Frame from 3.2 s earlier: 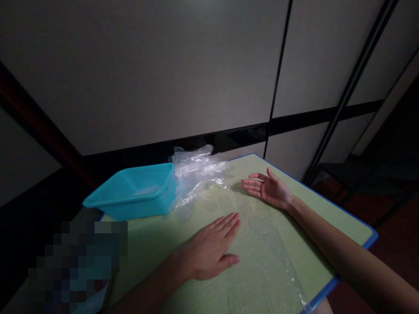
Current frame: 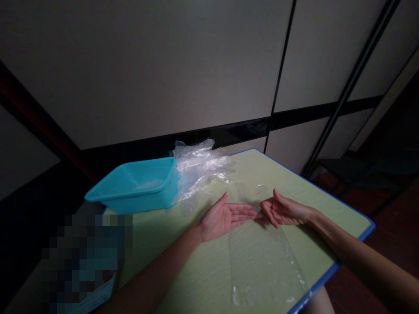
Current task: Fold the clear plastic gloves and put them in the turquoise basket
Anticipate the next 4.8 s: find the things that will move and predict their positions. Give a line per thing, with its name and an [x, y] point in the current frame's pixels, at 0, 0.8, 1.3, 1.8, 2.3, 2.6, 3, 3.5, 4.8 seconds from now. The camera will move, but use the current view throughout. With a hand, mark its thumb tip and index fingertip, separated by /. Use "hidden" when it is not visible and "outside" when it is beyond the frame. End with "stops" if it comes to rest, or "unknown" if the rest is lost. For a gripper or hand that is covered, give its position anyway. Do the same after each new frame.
clear plastic glove: [260, 242] [260, 242] [261, 242] [256, 234] [255, 215] [254, 208] [250, 200] stops
left hand: [228, 192]/[253, 209] [226, 192]/[248, 206] [227, 193]/[249, 208] [229, 194]/[250, 209] [224, 191]/[250, 211] [235, 200]/[247, 201] [233, 188]/[244, 191] [233, 183]/[236, 180] [230, 192]/[236, 186]
right hand: [272, 186]/[273, 218] [304, 254]/[301, 258] [316, 309]/[294, 288] [300, 260]/[288, 262] [276, 194]/[273, 201] [268, 182]/[265, 189] [264, 177]/[265, 183] [263, 178]/[262, 176] [264, 184]/[260, 171]

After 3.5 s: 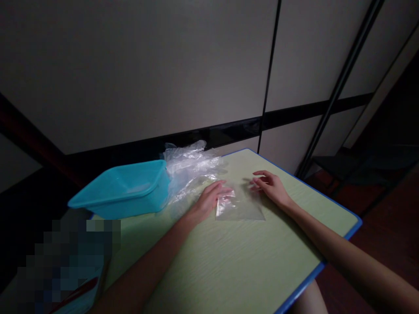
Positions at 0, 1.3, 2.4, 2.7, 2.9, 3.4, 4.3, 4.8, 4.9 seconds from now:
left hand: [224, 185]/[227, 182] [221, 194]/[227, 187] [220, 195]/[225, 184] [237, 207]/[241, 192] [241, 211]/[241, 194] [241, 212]/[238, 193] [236, 248]/[239, 219] [236, 248]/[239, 220] unknown
right hand: [253, 179]/[253, 176] [255, 184]/[251, 171] [255, 188]/[246, 176] [250, 194]/[240, 182] [246, 199]/[235, 187] [246, 199]/[236, 188] [250, 258]/[237, 220] [268, 255]/[255, 219] [271, 254]/[258, 219]

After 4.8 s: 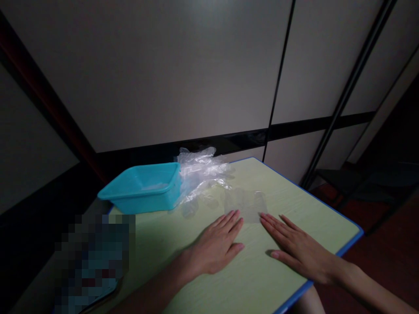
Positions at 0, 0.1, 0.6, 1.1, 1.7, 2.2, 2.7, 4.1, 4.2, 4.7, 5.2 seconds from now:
clear plastic glove: [246, 207] [248, 206] [250, 207] [249, 207] [249, 206] [248, 206] [249, 210] [245, 227] stops
right hand: [273, 256]/[261, 221] [276, 255]/[264, 221] [282, 229]/[274, 225] [278, 225]/[278, 230] [272, 219]/[267, 223] [271, 216]/[262, 213] [277, 211]/[269, 210] [255, 194]/[257, 196] [258, 190]/[258, 192] [256, 209]/[245, 204] [258, 207]/[247, 201]

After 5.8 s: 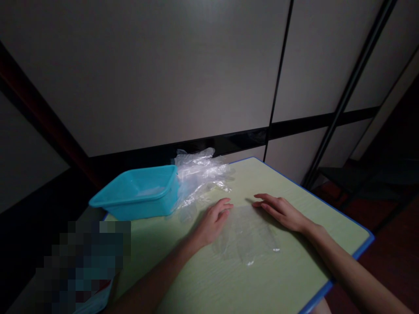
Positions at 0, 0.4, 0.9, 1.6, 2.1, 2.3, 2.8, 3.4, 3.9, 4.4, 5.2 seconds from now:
clear plastic glove: [245, 233] [244, 234] [243, 230] [237, 237] [238, 238] [237, 236] [238, 236] [241, 225] stops
left hand: [228, 211]/[232, 201] [222, 207]/[225, 198] [231, 212]/[231, 196] [213, 200]/[217, 200] [213, 199]/[217, 203] [213, 199]/[216, 203] [213, 199]/[217, 204] [213, 198]/[217, 203] [246, 224]/[239, 199] [240, 230]/[226, 204] [240, 234]/[225, 204]
right hand: [262, 206]/[253, 198] [263, 203]/[255, 198] [263, 208]/[254, 201] [261, 213]/[257, 214] [267, 240]/[236, 204] [268, 243]/[237, 204] [264, 241]/[235, 202] [263, 230]/[246, 192] [238, 226]/[231, 202] [239, 224]/[232, 201] unknown

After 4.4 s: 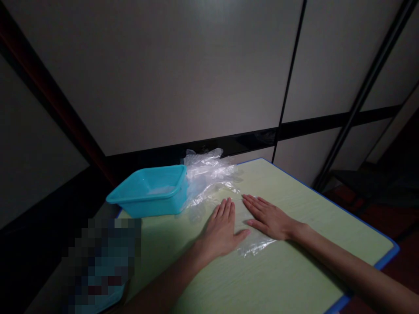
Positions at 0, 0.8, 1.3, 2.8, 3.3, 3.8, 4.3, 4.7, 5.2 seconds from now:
left hand: [250, 231]/[235, 204] [250, 235]/[234, 204] [269, 241]/[252, 209] [231, 209]/[234, 214] stops

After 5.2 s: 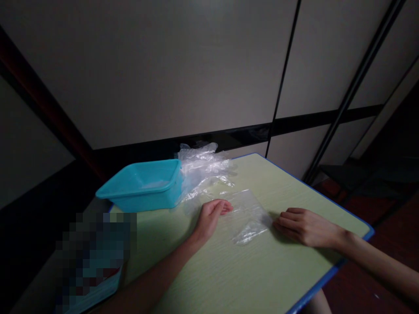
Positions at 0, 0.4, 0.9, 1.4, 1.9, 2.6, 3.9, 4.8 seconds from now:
clear plastic glove: [246, 217] [246, 216] [245, 217] [246, 217] [243, 215] [234, 199] [235, 202] [239, 204]
left hand: [228, 200]/[231, 207] [229, 200]/[232, 208] [228, 201]/[232, 208] [228, 201]/[231, 208] [222, 201]/[224, 204] [217, 203]/[216, 198] [212, 197]/[207, 193] [254, 216]/[253, 197]
right hand: [280, 229]/[280, 233] [279, 228]/[281, 231] [284, 226]/[274, 226] [269, 217]/[258, 213] [267, 212]/[256, 213] [250, 192]/[252, 193] [252, 195]/[246, 187] [266, 202]/[254, 201]

